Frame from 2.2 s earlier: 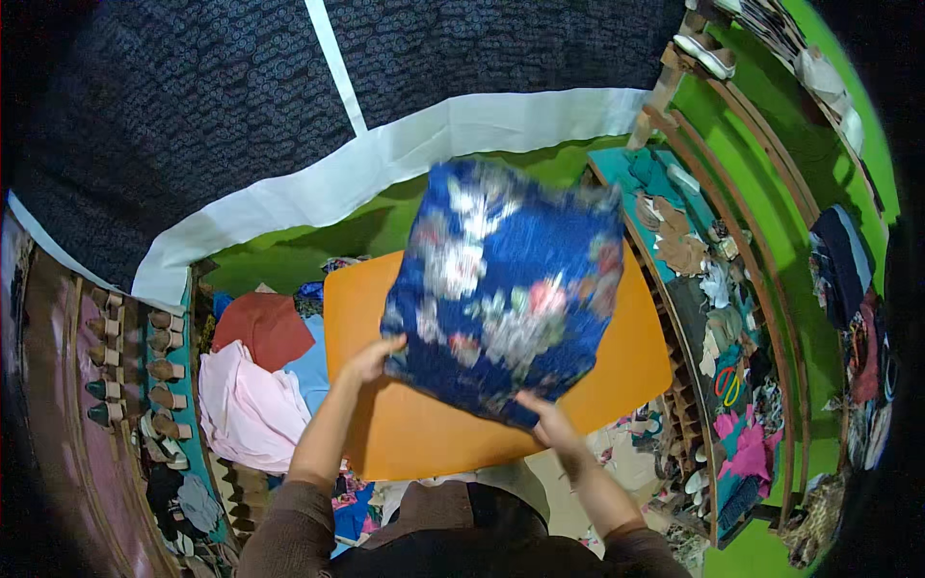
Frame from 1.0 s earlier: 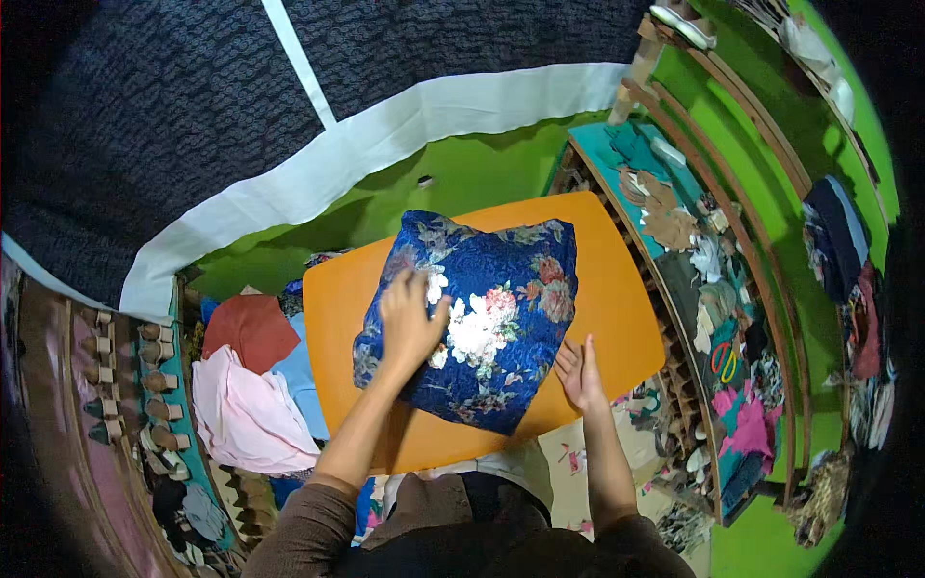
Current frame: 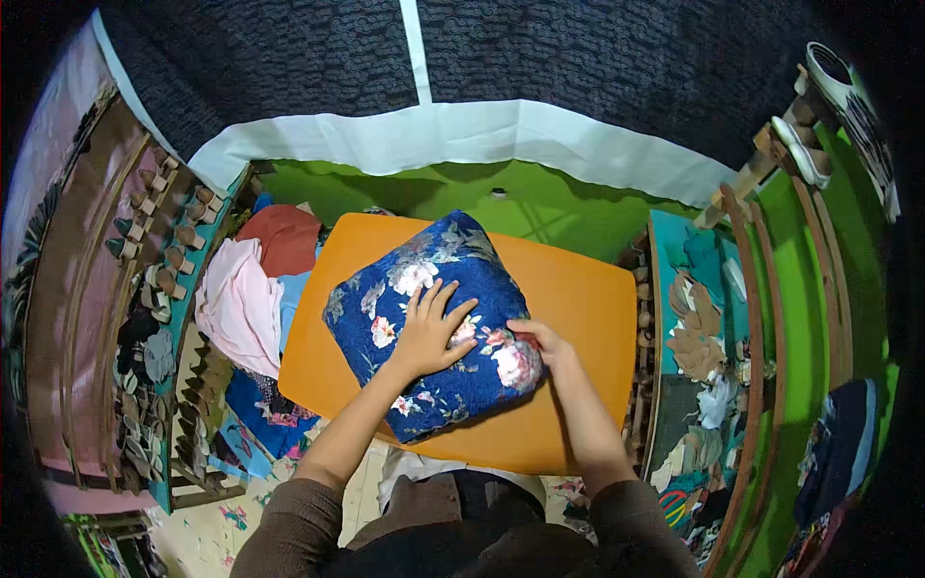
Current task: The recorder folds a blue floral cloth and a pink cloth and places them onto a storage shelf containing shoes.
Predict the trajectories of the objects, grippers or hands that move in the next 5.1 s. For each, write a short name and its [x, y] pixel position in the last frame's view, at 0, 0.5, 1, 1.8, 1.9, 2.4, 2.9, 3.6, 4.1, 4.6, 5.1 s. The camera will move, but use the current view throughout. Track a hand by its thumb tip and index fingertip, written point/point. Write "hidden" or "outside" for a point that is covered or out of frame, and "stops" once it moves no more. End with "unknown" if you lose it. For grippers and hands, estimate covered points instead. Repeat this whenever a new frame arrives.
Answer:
blue floral cloth: [437, 324] [428, 327] [431, 332] [429, 330] [426, 329] [434, 327] [461, 363] stops
left hand: [476, 343]/[475, 303] [478, 349]/[475, 312] [477, 354]/[477, 318] [476, 357]/[478, 319] [473, 358]/[475, 320] [485, 341]/[477, 311] [468, 278]/[454, 266] [436, 271]/[427, 273] [405, 275]/[396, 273] [396, 305]/[393, 305] [393, 344]/[391, 341]
right hand: [508, 325]/[498, 326] [513, 334]/[503, 336] [519, 357]/[506, 357] [497, 411]/[478, 410] [511, 403]/[481, 396] [495, 377]/[495, 363] [565, 321]/[588, 307] [552, 311]/[560, 307] [569, 345]/[580, 341] [561, 361]/[548, 358] [527, 404]/[526, 395]

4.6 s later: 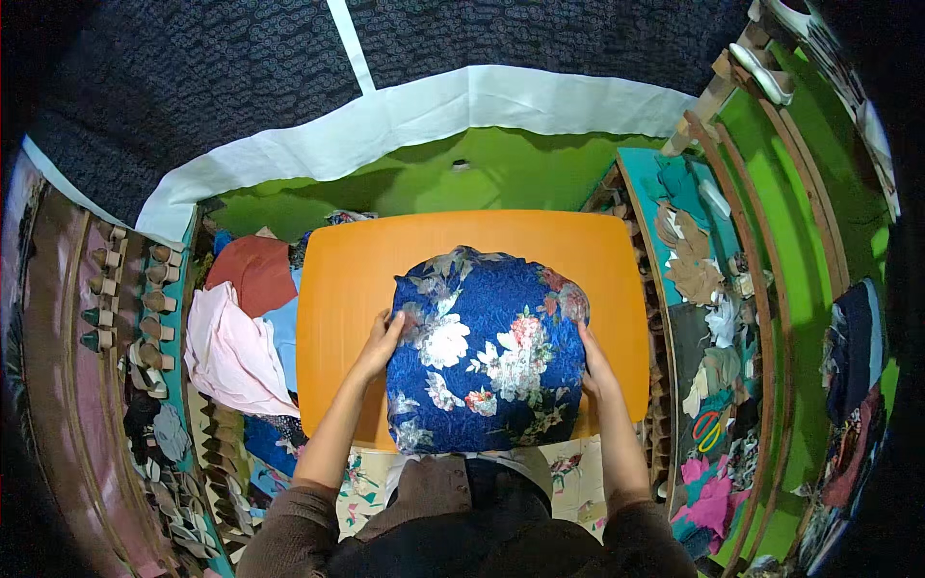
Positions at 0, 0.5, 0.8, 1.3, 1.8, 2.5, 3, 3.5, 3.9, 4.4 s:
blue floral cloth: [486, 354] [483, 352] [488, 352] [491, 352] [663, 244] [838, 273] [826, 277] [823, 218] [805, 175] [823, 208]
left hand: [402, 314]/[395, 312] [412, 354]/[405, 349] [418, 348]/[415, 343] [420, 337]/[437, 344] [589, 178]/[603, 182] [855, 192]/[845, 206] [826, 203]/[817, 217] [820, 124]/[814, 130] [802, 75]/[793, 74] [824, 128]/[817, 106]
right hand: [581, 324]/[564, 322] [559, 373]/[553, 363] [559, 377]/[549, 376] [560, 387]/[544, 387] [784, 299]/[763, 278] [883, 370]/[876, 354] [873, 386]/[876, 376] unknown

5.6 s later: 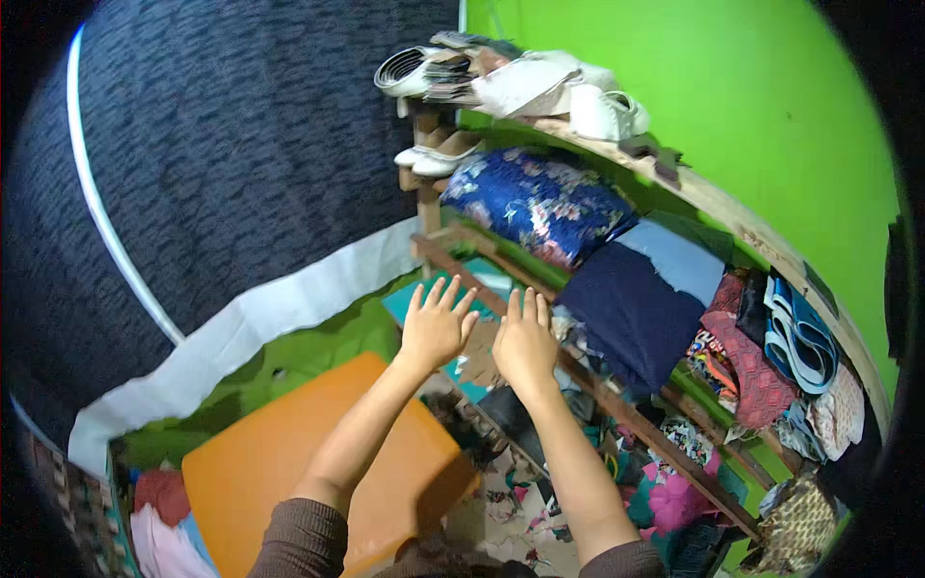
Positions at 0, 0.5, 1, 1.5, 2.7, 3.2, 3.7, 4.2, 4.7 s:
pale pink cloth: [162, 546] [162, 546] [162, 546] [162, 546] [161, 559] [138, 564] outside outside outside
left hand: [474, 315]/[470, 288] [318, 507]/[300, 491] outside outside [181, 576]/[176, 564] [150, 552]/[133, 527] [177, 576]/[187, 574] outside unknown
right hand: [504, 322]/[519, 292] [329, 496]/[319, 468] outside outside [186, 542]/[192, 542] [158, 558]/[131, 529] outside/[163, 548] outside outside

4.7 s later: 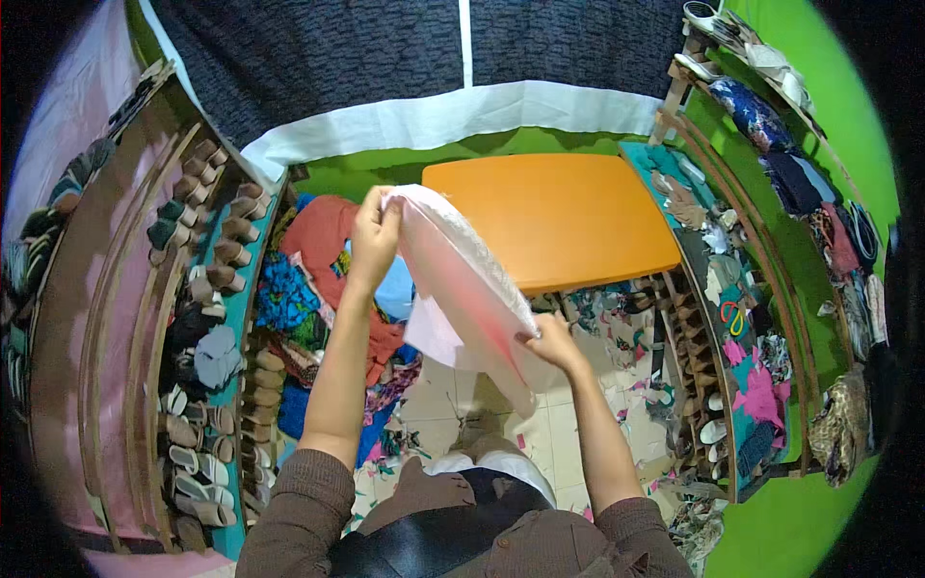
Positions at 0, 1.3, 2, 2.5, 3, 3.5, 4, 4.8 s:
pale pink cloth: [462, 289] [579, 230] [542, 222] [542, 175] [561, 210] [553, 242] [556, 253] [547, 255]
left hand: [403, 196]/[405, 198] [475, 170]/[465, 164] [450, 153]/[443, 151] [448, 95]/[443, 92] [440, 151]/[444, 143] [450, 251]/[449, 249] [456, 248]/[452, 250] [452, 195]/[447, 195]
right hand: [518, 336]/[519, 325] [688, 183]/[685, 179] [625, 171]/[626, 169] [624, 115]/[623, 111] [657, 158]/[658, 154] [654, 247]/[645, 238] [637, 233]/[634, 235] [608, 190]/[609, 194]

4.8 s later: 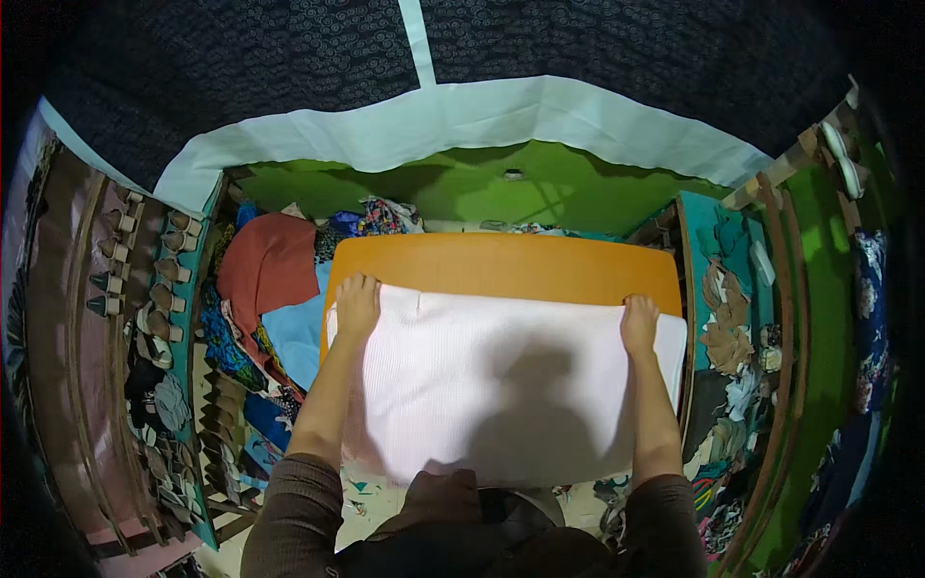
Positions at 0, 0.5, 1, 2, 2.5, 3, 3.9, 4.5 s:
pale pink cloth: [499, 384] [489, 372] [497, 376] [483, 384] [470, 384] [453, 400] [457, 388] [460, 386]
left hand: [377, 284]/[372, 282] [381, 267]/[373, 252] [446, 377]/[437, 349] [333, 386]/[320, 367] [352, 367]/[342, 351] [330, 378]/[337, 373] [318, 315]/[309, 294] [371, 373]/[370, 346]
right hand: [629, 301]/[629, 302] [613, 290]/[621, 281] [554, 379]/[565, 353] [450, 412]/[469, 389] [384, 420]/[387, 399] [364, 394]/[374, 371] [370, 418]/[373, 395] [453, 423]/[475, 404]

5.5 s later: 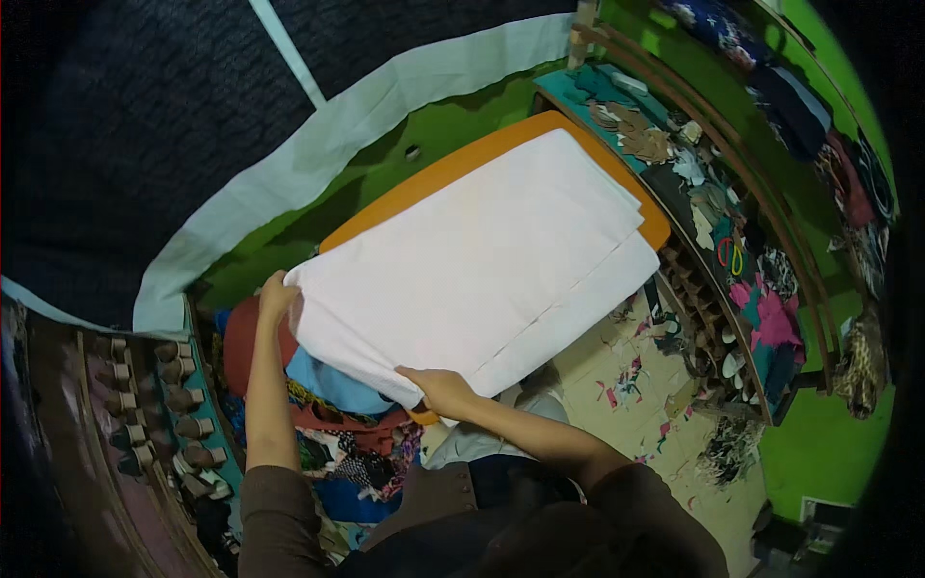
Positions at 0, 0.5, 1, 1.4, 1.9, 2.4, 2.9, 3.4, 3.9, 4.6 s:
pale pink cloth: [477, 272] [535, 242] [587, 217] [572, 213] [552, 228] [533, 233] [544, 232] stops
left hand: [298, 287]/[291, 277] [415, 173]/[406, 161] [546, 112]/[519, 98] [521, 197]/[504, 177] [493, 260]/[477, 241] [525, 285]/[503, 263] [543, 334]/[542, 308] [512, 219]/[501, 198] [476, 256]/[454, 239] [489, 311]/[453, 310]
right hand: [431, 389]/[403, 365] [555, 302]/[543, 268] [642, 238]/[644, 216] [603, 254]/[609, 228] [610, 243]/[622, 232] [601, 251]/[605, 248] [643, 219]/[643, 215] [534, 212]/[526, 193] [579, 173]/[582, 155] [602, 238]/[598, 217]

